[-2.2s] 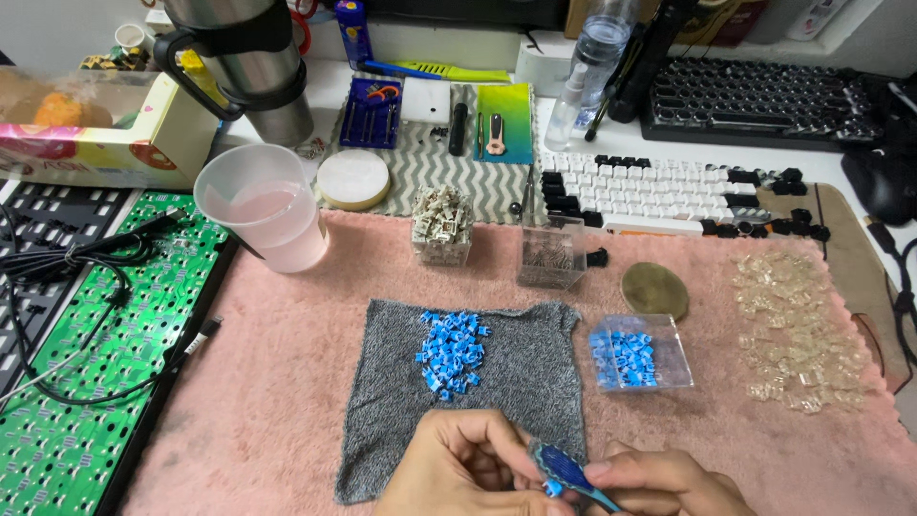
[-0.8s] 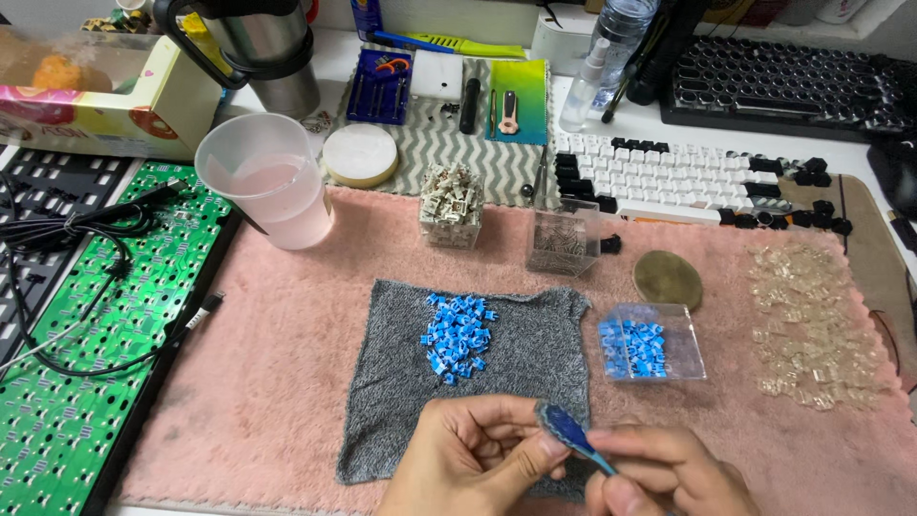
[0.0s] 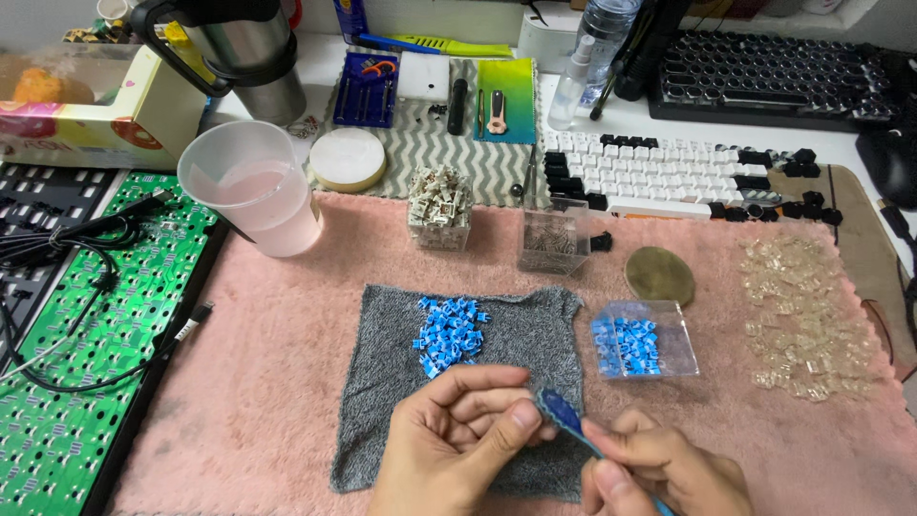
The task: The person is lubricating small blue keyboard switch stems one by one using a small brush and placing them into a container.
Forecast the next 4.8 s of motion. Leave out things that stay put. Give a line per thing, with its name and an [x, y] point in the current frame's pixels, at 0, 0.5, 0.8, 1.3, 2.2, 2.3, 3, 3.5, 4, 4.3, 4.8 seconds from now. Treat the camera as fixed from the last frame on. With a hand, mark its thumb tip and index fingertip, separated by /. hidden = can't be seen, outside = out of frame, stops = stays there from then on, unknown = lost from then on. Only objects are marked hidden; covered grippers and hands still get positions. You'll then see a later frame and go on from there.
blue and gray toothbrush: [625, 473] [642, 479] [640, 484] [675, 495] [770, 404] [773, 412] [719, 453] [682, 473] [651, 477] [629, 493] [632, 498]
small blue switch stem: hidden hidden hidden hidden hidden [451, 381] [452, 376] [472, 381] [494, 387] [514, 419] [515, 407]
left hand: [533, 424]/[526, 387] [546, 440]/[531, 393] [540, 439]/[529, 389] [530, 427]/[521, 375] [414, 351]/[421, 325] [426, 376]/[430, 341] [443, 374]/[448, 373] [451, 382]/[456, 366] [487, 415]/[479, 345] [515, 454]/[500, 355] [529, 445]/[511, 358]
right hand: [601, 470]/[583, 434] [617, 483]/[594, 448] [608, 483]/[583, 449] [608, 474]/[581, 449] [687, 363]/[710, 309] [691, 366]/[710, 319] [654, 443]/[649, 386] [615, 462]/[617, 408] [611, 471]/[598, 444] [592, 485]/[563, 435] [583, 471]/[566, 443]

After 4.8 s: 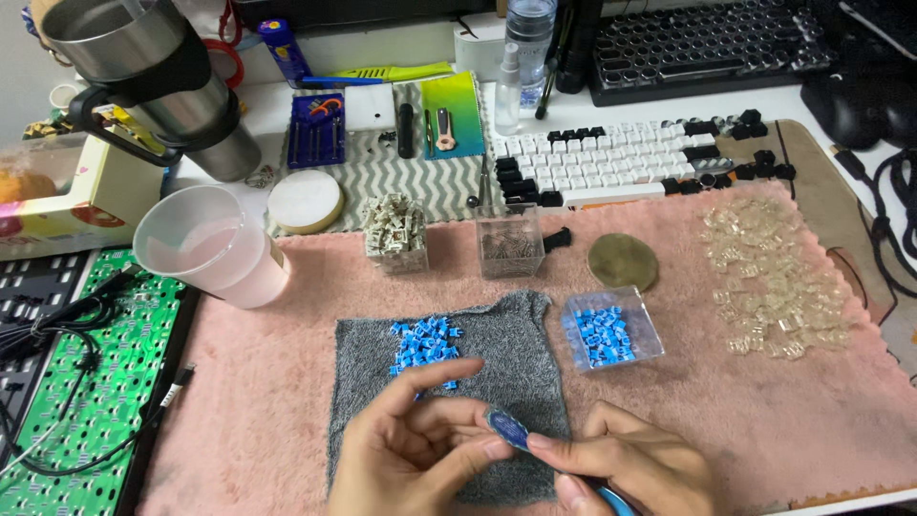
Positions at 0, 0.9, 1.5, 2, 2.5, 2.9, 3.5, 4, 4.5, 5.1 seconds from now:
blue and gray toothbrush: [602, 490] [619, 458] [605, 482] [604, 477] [600, 472] [595, 440] [698, 373] [570, 449] [570, 446] [605, 447]
small blue switch stem: [489, 417] [491, 397] [516, 427] [530, 434] [536, 430] [538, 432] hidden hidden hidden hidden
small blue switch stem: [450, 384] [450, 384] [450, 384] [450, 384] [450, 384] [450, 384] [450, 384] [450, 384] [452, 384] [499, 398]
left hand: [504, 453]/[479, 370] [490, 420]/[503, 392] [516, 450]/[516, 428] [533, 444]/[534, 441] [535, 451]/[542, 428] [536, 444]/[544, 427] unknown
right hand: [555, 471]/[533, 446] [594, 453]/[578, 388] [578, 482]/[549, 419] [580, 480]/[544, 416] [576, 461]/[549, 410] [549, 443]/[527, 421] [639, 357]/[646, 309] [537, 446]/[526, 416] [539, 441]/[529, 422] [579, 448]/[594, 352]

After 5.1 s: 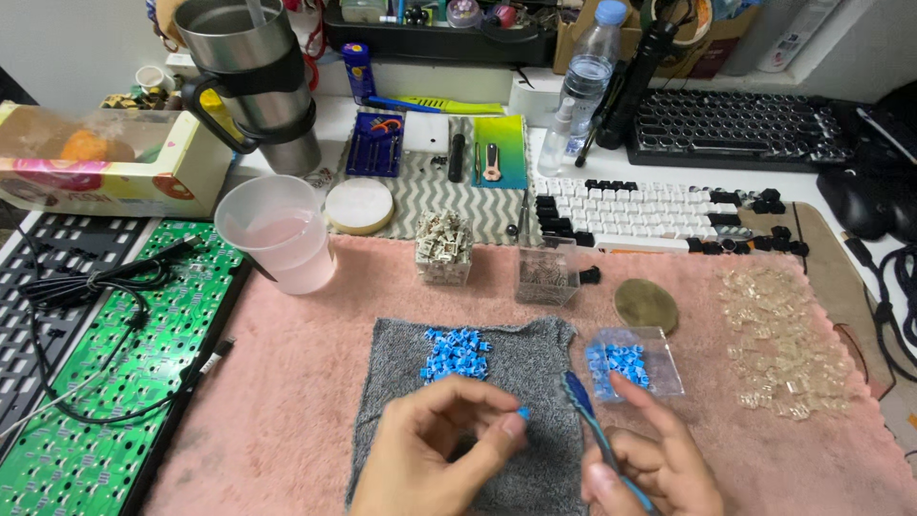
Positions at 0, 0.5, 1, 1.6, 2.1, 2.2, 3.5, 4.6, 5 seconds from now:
blue and gray toothbrush: [619, 474] [611, 503] [603, 493] [608, 480] [609, 490] [609, 486] [624, 487] [648, 489] [640, 490]
small blue switch stem: [523, 413] [560, 454] [544, 434] [537, 431] hidden hidden [518, 427] [523, 428] [511, 413]
left hand: [522, 431]/[521, 416] [555, 470]/[561, 445] [542, 451]/[546, 429] [536, 456]/[538, 430] [536, 451]/[537, 435] [530, 448]/[532, 433] [526, 447]/[524, 423] [525, 451]/[503, 368] [509, 432]/[497, 365]
right hand: [595, 471]/[616, 384] [595, 515]/[586, 439] [591, 492]/[569, 424] [578, 472]/[560, 412] [576, 476]/[556, 422] [579, 473]/[558, 421] [589, 477]/[563, 426] [600, 481]/[571, 437] [593, 482]/[567, 434]

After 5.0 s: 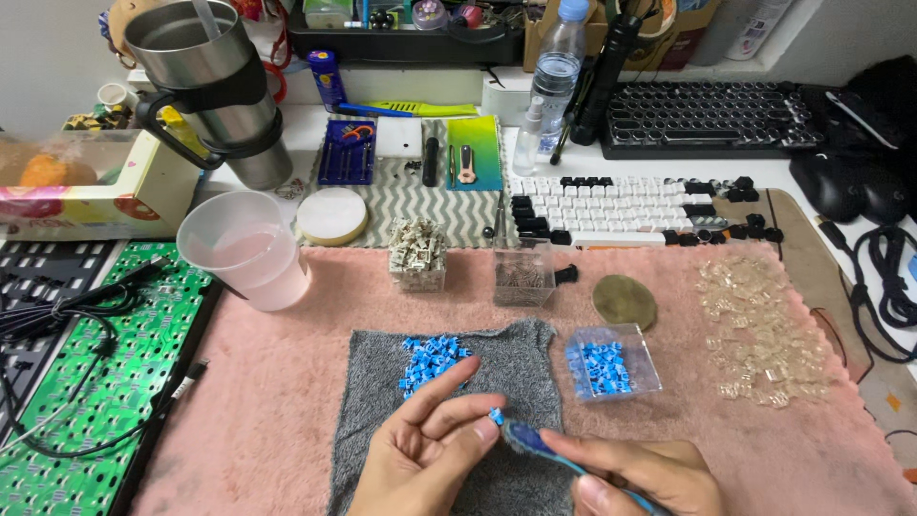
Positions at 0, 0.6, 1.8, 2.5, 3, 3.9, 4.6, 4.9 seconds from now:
blue and gray toothbrush: [620, 490] [596, 480] [705, 415] [598, 466] [611, 475] [603, 506] stops
small blue switch stem: [496, 417] [532, 460] hidden hidden hidden hidden hidden hidden
small blue switch stem: hidden hidden hidden hidden [465, 419] [512, 457] hidden hidden
left hand: [491, 438]/[478, 369] [520, 474]/[489, 382] [397, 402]/[404, 392] [380, 424]/[381, 422] [461, 442]/[471, 421] [508, 481]/[511, 455] stops
right hand: [575, 485]/[547, 437] [547, 470]/[526, 438] [658, 375]/[650, 344] [567, 463]/[540, 429] [568, 472]/[544, 447] [564, 490]/[548, 450] stops

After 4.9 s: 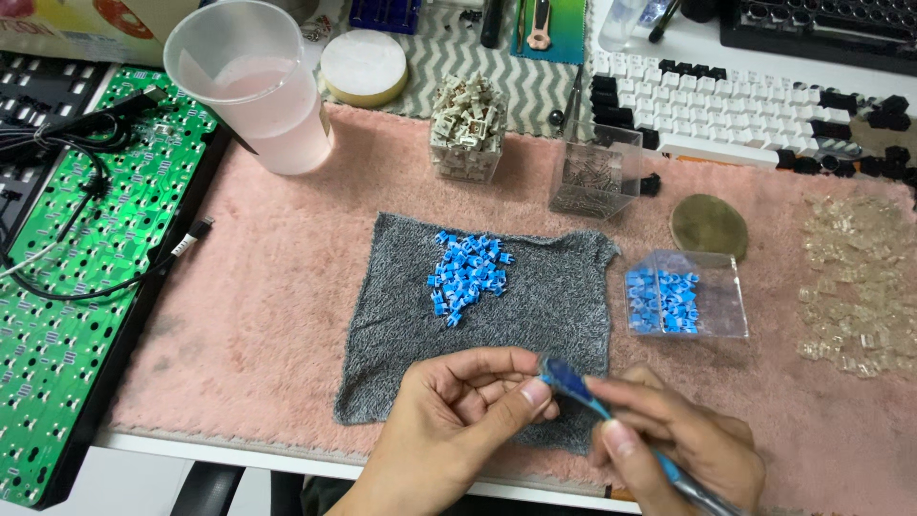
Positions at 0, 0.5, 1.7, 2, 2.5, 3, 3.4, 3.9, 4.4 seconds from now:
blue and gray toothbrush: [653, 459] [634, 465] [640, 460] [641, 456] [633, 464] [632, 465] [660, 431] [645, 434] [820, 350]
small blue switch stem: hidden hidden [543, 377] [546, 377] [551, 382] [557, 388] [561, 393] hidden hidden
left hand: [542, 400]/[546, 374] [539, 397]/[545, 380] [539, 395]/[536, 355] [533, 390]/[533, 344] [529, 380]/[528, 356] [540, 398]/[544, 344] [557, 410]/[547, 340] [545, 421]/[546, 340] [452, 331]/[447, 304]
right hand: [608, 430]/[594, 386] [600, 432]/[582, 387] [601, 435]/[589, 391] [615, 429]/[600, 383] [601, 433]/[585, 395] [601, 432]/[583, 393] [622, 406]/[600, 373] [581, 422]/[566, 409] [737, 310]/[777, 264]

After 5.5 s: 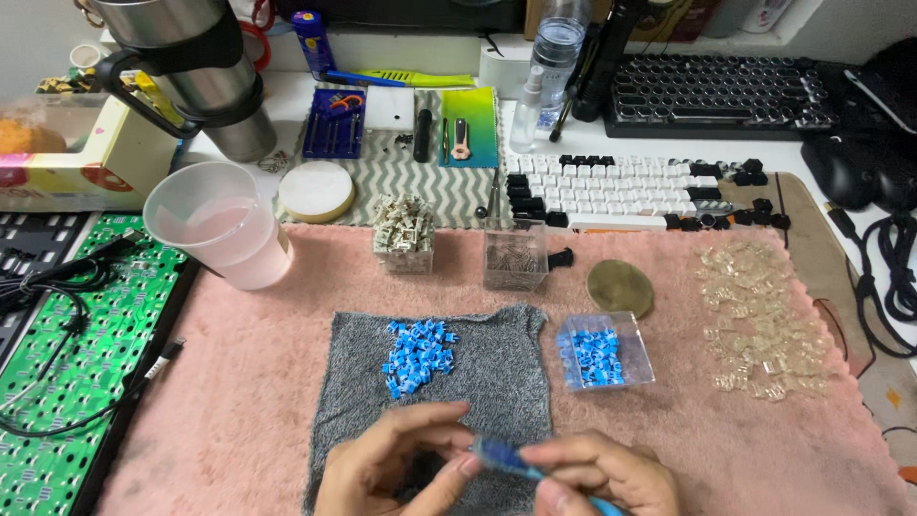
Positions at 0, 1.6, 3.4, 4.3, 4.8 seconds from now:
blue and gray toothbrush: [590, 500] [586, 509] [575, 503] [687, 484] [778, 468]
small blue switch stem: hidden [482, 461] [461, 418] [568, 382] [651, 354]
left hand: [477, 466]/[464, 417] [487, 475]/[497, 453] [453, 437]/[478, 422] [521, 445]/[541, 458] [647, 376]/[645, 356]
right hand: [542, 492]/[526, 467] [548, 514]/[560, 505] [554, 476]/[589, 488] unknown

